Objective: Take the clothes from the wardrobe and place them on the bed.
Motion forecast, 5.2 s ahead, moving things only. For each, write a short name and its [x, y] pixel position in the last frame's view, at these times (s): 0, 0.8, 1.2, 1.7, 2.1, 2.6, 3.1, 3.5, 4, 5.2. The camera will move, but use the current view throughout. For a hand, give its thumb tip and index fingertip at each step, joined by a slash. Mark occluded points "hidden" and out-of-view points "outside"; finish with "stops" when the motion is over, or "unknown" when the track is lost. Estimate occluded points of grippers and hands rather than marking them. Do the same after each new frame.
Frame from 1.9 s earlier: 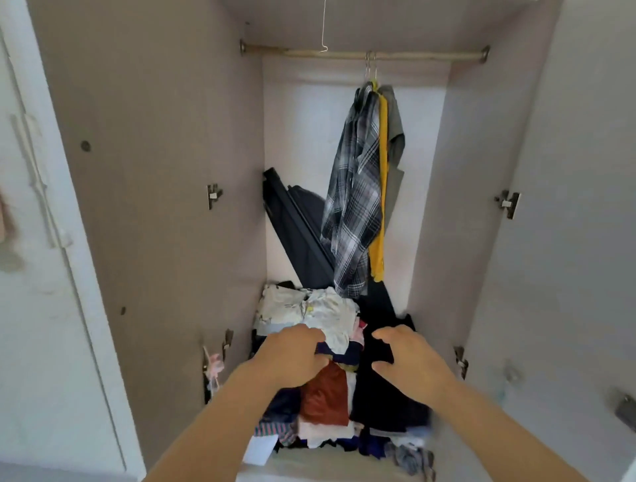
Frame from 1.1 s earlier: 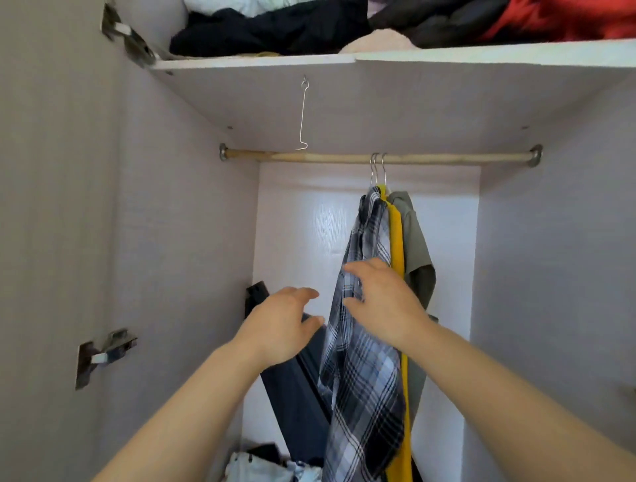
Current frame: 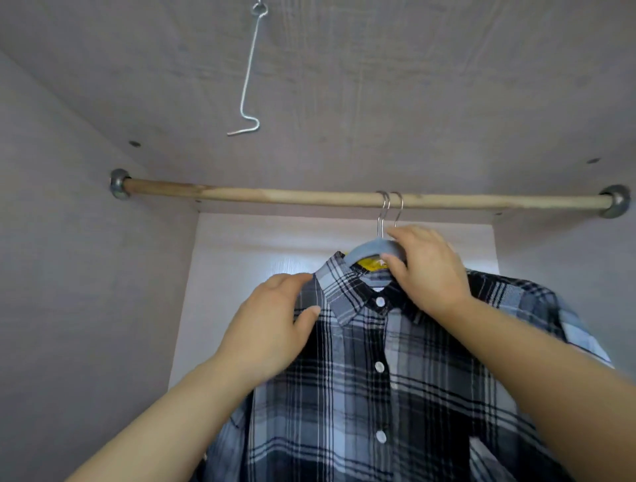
black and white plaid shirt on hanger: [383, 388] [292, 468] outside hidden hidden hidden hidden hidden hidden hidden
left hand: [318, 300]/[313, 261] [213, 340]/[202, 297] outside unknown
right hand: [383, 252]/[386, 228] [276, 304]/[276, 272] outside unknown

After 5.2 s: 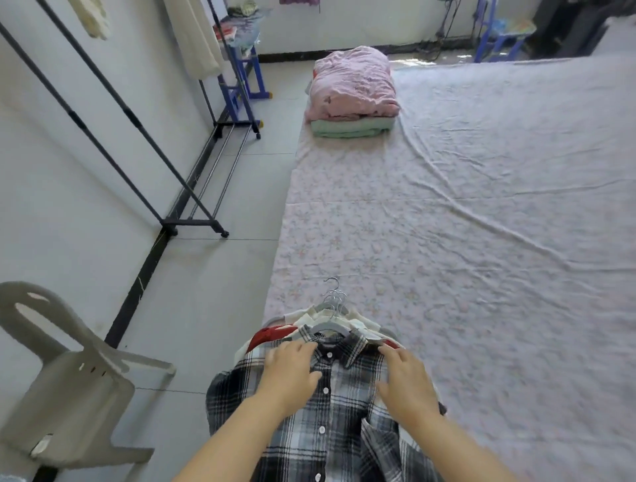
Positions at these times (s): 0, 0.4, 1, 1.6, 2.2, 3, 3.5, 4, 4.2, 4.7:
black and white plaid shirt on hanger: [328, 417] [330, 401] stops
left hand: [321, 362]/[316, 334] [378, 443]/[396, 411] unknown
right hand: [374, 373]/[380, 338] outside/[473, 476] unknown

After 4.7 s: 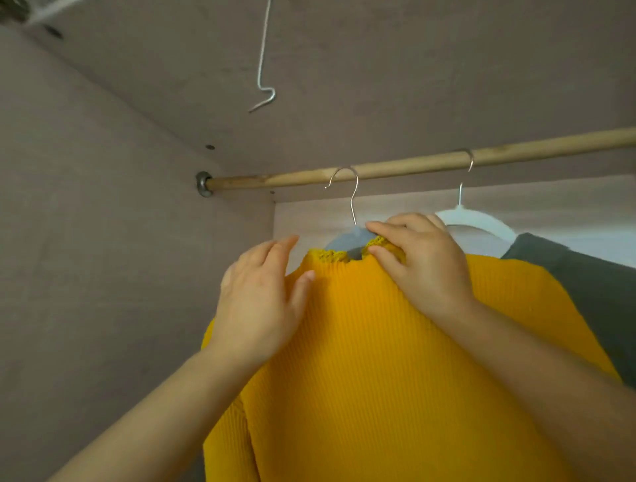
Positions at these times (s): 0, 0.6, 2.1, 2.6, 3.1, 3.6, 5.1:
yellow ribbed sweater on hanger: [378, 388] outside hidden hidden hidden hidden hidden
left hand: [312, 265]/[295, 230] outside unknown
right hand: [373, 245]/[368, 221] outside unknown

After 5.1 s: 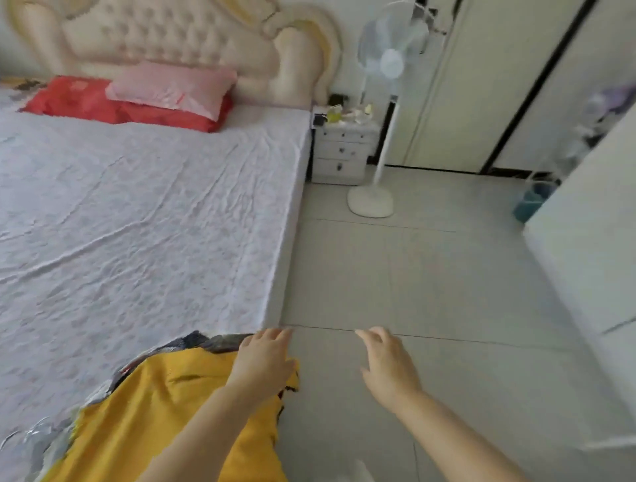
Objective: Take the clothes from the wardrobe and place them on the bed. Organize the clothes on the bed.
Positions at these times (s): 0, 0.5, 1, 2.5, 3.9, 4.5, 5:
left hand: [296, 349]/[295, 316] outside outside unknown
right hand: [357, 358]/[354, 322] outside outside unknown

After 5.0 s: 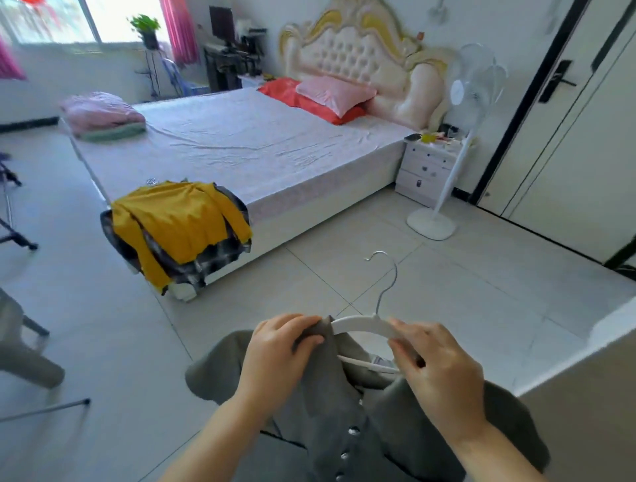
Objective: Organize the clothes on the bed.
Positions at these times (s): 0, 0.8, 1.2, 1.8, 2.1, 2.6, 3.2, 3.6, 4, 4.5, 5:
olive green short-sleeved shirt on hanger: [358, 427] [309, 208] [304, 167] [280, 132] [270, 130] [258, 144] [255, 170] stops
left hand: [317, 338]/[320, 318] [284, 178]/[283, 170] [283, 144]/[281, 139] [263, 121]/[261, 119] [252, 123]/[250, 120] [237, 137]/[235, 136] [237, 163]/[231, 163] [231, 148]/[224, 147] [210, 138]/[202, 137] [166, 158]/[159, 157] [147, 178]/[143, 178]
right hand: [389, 350]/[394, 322] [319, 172]/[319, 163] [309, 139]/[308, 130] [284, 119]/[282, 112] [268, 119]/[265, 113] [252, 133]/[249, 130] [255, 162]/[252, 161] [248, 148]/[244, 146] [232, 140]/[225, 138] [184, 157]/[180, 157] [156, 177]/[156, 178]

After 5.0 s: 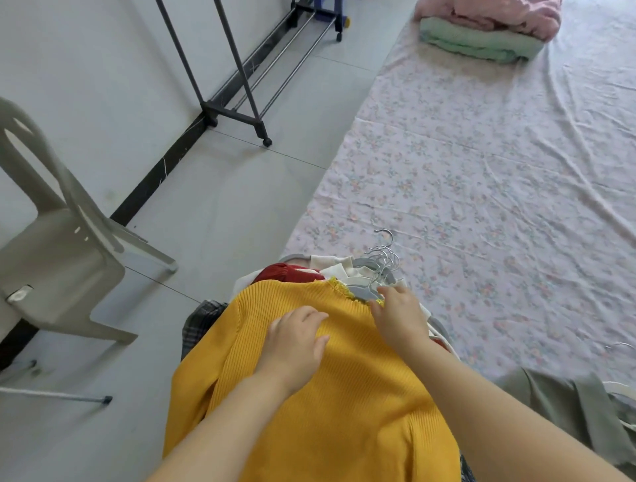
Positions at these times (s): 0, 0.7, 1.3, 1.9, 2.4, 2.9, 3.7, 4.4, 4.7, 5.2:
yellow ribbed sweater on hanger: [323, 403] [326, 420] outside hidden hidden outside outside stops
left hand: [328, 326]/[330, 304] [333, 313]/[327, 271] outside unknown
right hand: [373, 296]/[378, 284] [381, 321]/[387, 309] outside unknown

